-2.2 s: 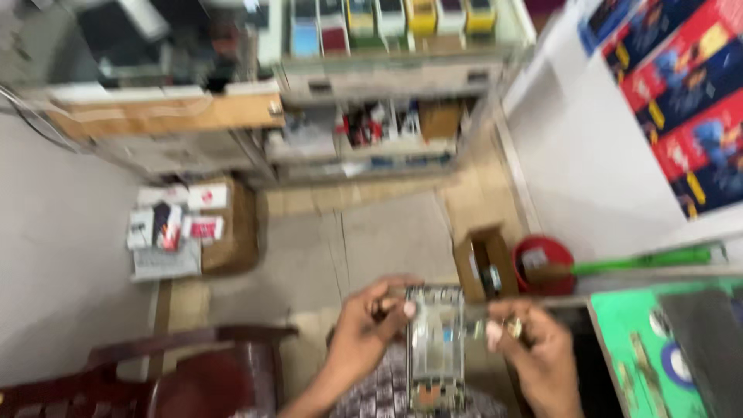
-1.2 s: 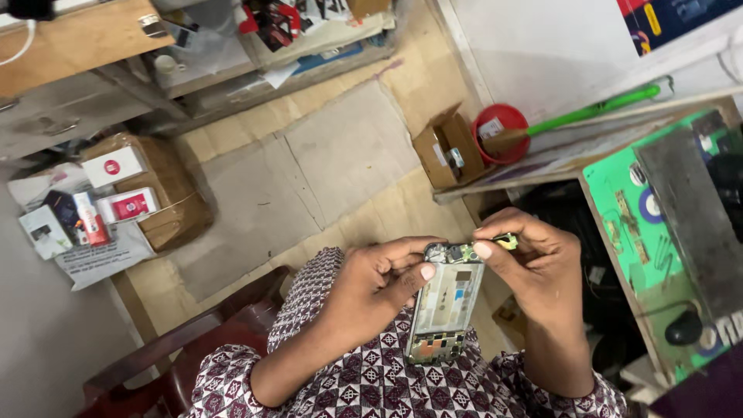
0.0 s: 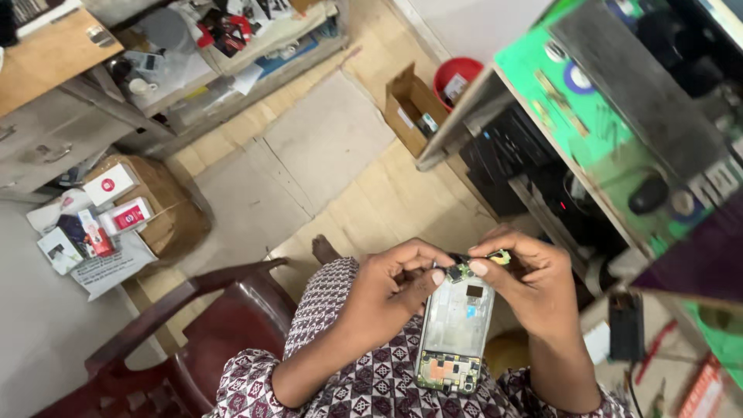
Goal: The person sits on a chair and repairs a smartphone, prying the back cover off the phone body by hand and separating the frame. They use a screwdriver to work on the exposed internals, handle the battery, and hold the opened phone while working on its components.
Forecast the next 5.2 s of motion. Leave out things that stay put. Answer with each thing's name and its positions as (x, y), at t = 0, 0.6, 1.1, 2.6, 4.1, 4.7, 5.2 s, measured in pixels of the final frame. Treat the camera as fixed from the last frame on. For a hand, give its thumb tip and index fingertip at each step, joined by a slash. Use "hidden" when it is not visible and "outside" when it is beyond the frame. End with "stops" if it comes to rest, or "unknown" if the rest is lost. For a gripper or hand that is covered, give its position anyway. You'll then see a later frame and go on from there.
opened smartphone body: (455, 325) outside outside (387, 378) (235, 365) (178, 223) (118, 71)
small green circuit board: (477, 266) (566, 382) (483, 360) (383, 321) (213, 309) (165, 194) (81, 34)
left hand: (442, 278)/(451, 264) (528, 395)/(530, 385) (459, 382)/(456, 373) (354, 376)/(344, 366) (194, 334)/(183, 328) (145, 210)/(143, 211) (74, 65)/(69, 69)
right hand: (474, 268)/(476, 255) (563, 382)/(572, 371) (487, 359)/(497, 354) (392, 316)/(390, 308) outside (73, 179)/(59, 160) outside

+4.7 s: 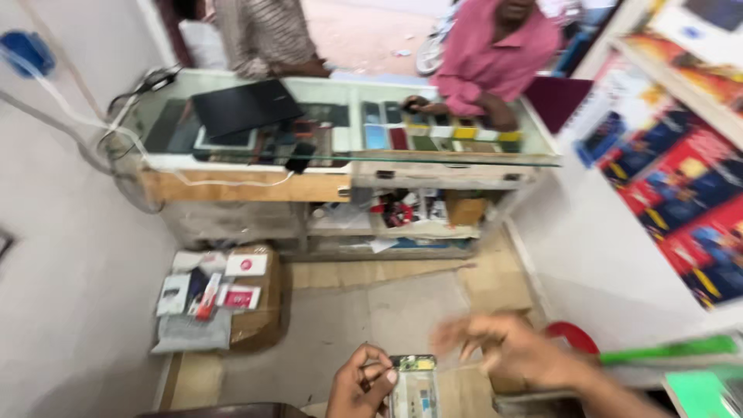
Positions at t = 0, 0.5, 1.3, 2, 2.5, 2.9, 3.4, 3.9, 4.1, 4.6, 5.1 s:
opened smartphone body: (413, 395) (438, 268) (312, 166) (260, 150) (263, 147) (262, 146) (259, 145) (260, 140) (257, 137) (261, 146) (276, 154)
small green circuit board: (416, 363) (427, 237) (305, 145) (254, 135) (259, 132) (259, 130) (254, 129) (256, 123) (254, 120) (256, 127) (274, 135)
black smartphone: (301, 157) (301, 157) (301, 157) (301, 157) (299, 150) (298, 145) (297, 142) (301, 184) (316, 180) (326, 100) (320, 84)
white charging cable: (215, 182) (215, 182) (215, 182) (215, 182) (208, 177) (211, 167) (162, 152) (103, 133) (103, 133) (103, 133) hidden
left hand: (395, 367)/(387, 365) (412, 249)/(406, 249) (291, 152)/(287, 153) (238, 142)/(234, 143) (244, 138)/(240, 139) (242, 136)/(238, 136) (238, 135)/(235, 135) (240, 129)/(237, 129) (236, 126)/(233, 126) (239, 133)/(236, 133) (257, 140)/(254, 140)
right hand: (477, 372)/(452, 343) (509, 237)/(501, 241) (310, 190)/(310, 193) (278, 151)/(289, 160) (289, 147)/(300, 152) (285, 145)/(295, 149) (280, 144)/(311, 132) (293, 188)/(305, 190) (314, 193)/(326, 174) (317, 112)/(339, 105) (379, 82)/(356, 89)

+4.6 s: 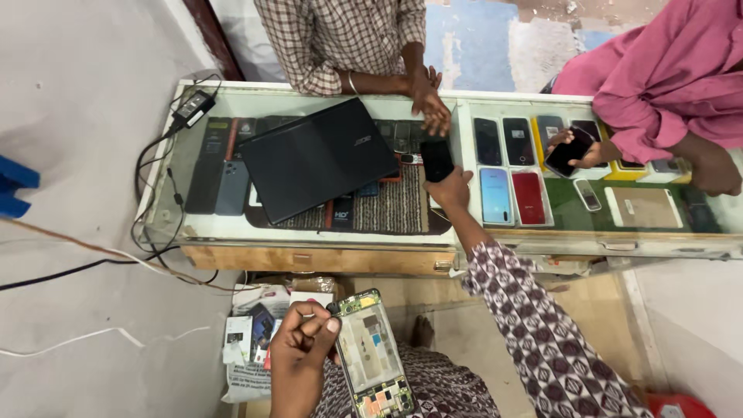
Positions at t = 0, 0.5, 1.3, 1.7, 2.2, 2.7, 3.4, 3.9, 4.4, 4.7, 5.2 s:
opened smartphone body: (371, 354) (392, 358) outside outside outside outside outside hidden hidden outside outside
small green circuit board: (359, 303) (385, 307) outside outside outside outside outside outside hidden hidden hidden
left hand: (334, 322)/(329, 320) (360, 324)/(354, 319) outside outside outside outside outside outside outside outside outside
right hand: (422, 181)/(454, 165) (551, 172)/(494, 158) outside outside outside outside outside unknown

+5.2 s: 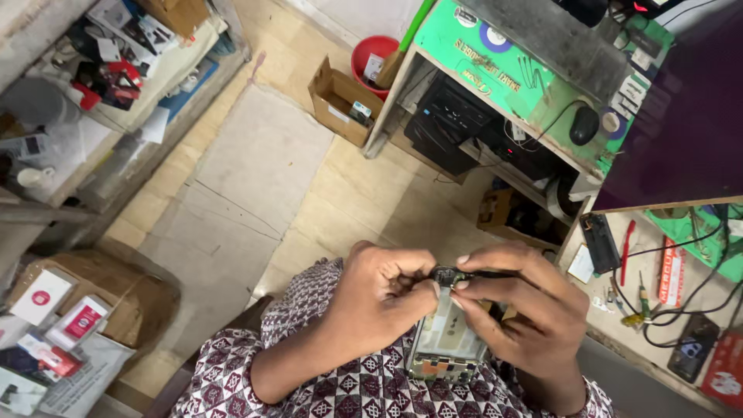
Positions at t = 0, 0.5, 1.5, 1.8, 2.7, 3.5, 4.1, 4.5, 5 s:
opened smartphone body: (449, 327) (534, 339) (567, 349) (566, 353) (583, 348) (593, 350) (593, 353) (601, 355) (598, 358)
small green circuit board: hidden (544, 298) (590, 308) (590, 315) (597, 323) (606, 332) (608, 334) (615, 339) (618, 345)
left hand: (436, 289)/(423, 301) (492, 294)/(486, 309) (546, 320)/(528, 333) (549, 331)/(538, 340) (571, 346)/(555, 347) (581, 353)/(578, 345) (582, 355)/(577, 347) (585, 358)/(583, 349) (592, 366)/(584, 360)
right hand: (454, 292)/(466, 281) outside/(631, 411) (571, 321)/(566, 294) (568, 328)/(568, 309) (590, 340)/(585, 326) (596, 345)/(595, 331) (590, 347)/(596, 332) (601, 353)/(605, 335) (596, 360)/(608, 345)

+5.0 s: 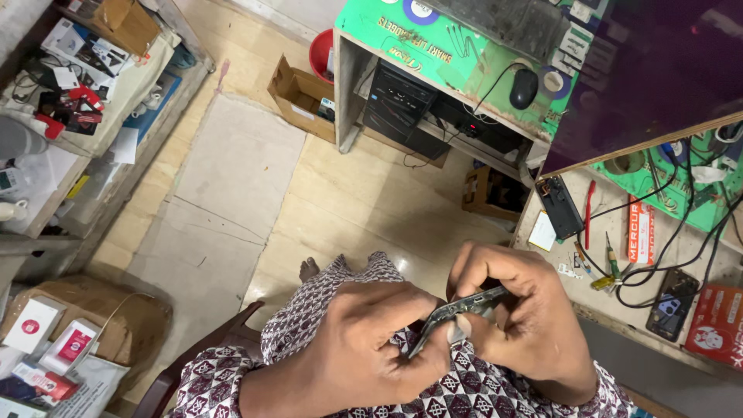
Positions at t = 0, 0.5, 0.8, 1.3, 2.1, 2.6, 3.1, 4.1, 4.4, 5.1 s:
opened smartphone body: (454, 320) (447, 322) (444, 324) (444, 326) (448, 306) (469, 313) (484, 299) (501, 276) (491, 277) (474, 296)
small green circuit board: (474, 304) (469, 307) (466, 308) (465, 312) (468, 289) (486, 275) (493, 249) (487, 229) (475, 232) (460, 244)
small black plastic speaker cover: hidden hidden hidden hidden hidden hidden hidden (578, 220) (575, 202) (604, 203)
left hand: (442, 329)/(430, 324) (438, 331)/(428, 321) (433, 331)/(421, 323) (430, 334)/(418, 329) (435, 314)/(422, 311) (452, 279)/(457, 275) (475, 241)/(468, 254) (467, 235)/(470, 248) (454, 240)/(462, 248) (437, 250)/(444, 254)
right hand: (459, 323)/(470, 306) (446, 322)/(460, 305) (448, 322)/(458, 308) (448, 329)/(460, 311) (448, 309)/(456, 291) (473, 279)/(468, 269) (553, 276)/(553, 262) (576, 217)/(581, 211) (568, 195)/(576, 186) (609, 211)/(607, 202)

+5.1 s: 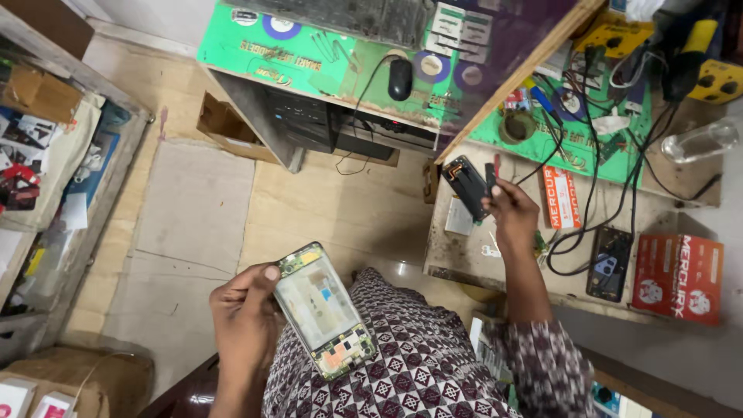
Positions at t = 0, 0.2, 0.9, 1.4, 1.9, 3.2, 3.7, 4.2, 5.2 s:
opened smartphone body: (322, 310) (331, 308) (205, 359) (16, 402) outside outside outside outside outside
small black plastic speaker cover: (490, 179) (466, 201) (173, 309) outside outside outside outside outside outside
left hand: (270, 272)/(284, 273) (283, 274)/(293, 278) (148, 325)/(179, 322) outside outside outside outside outside outside
right hand: (494, 186)/(495, 177) (474, 206)/(474, 194) (197, 292)/(186, 288) outside outside outside outside outside outside

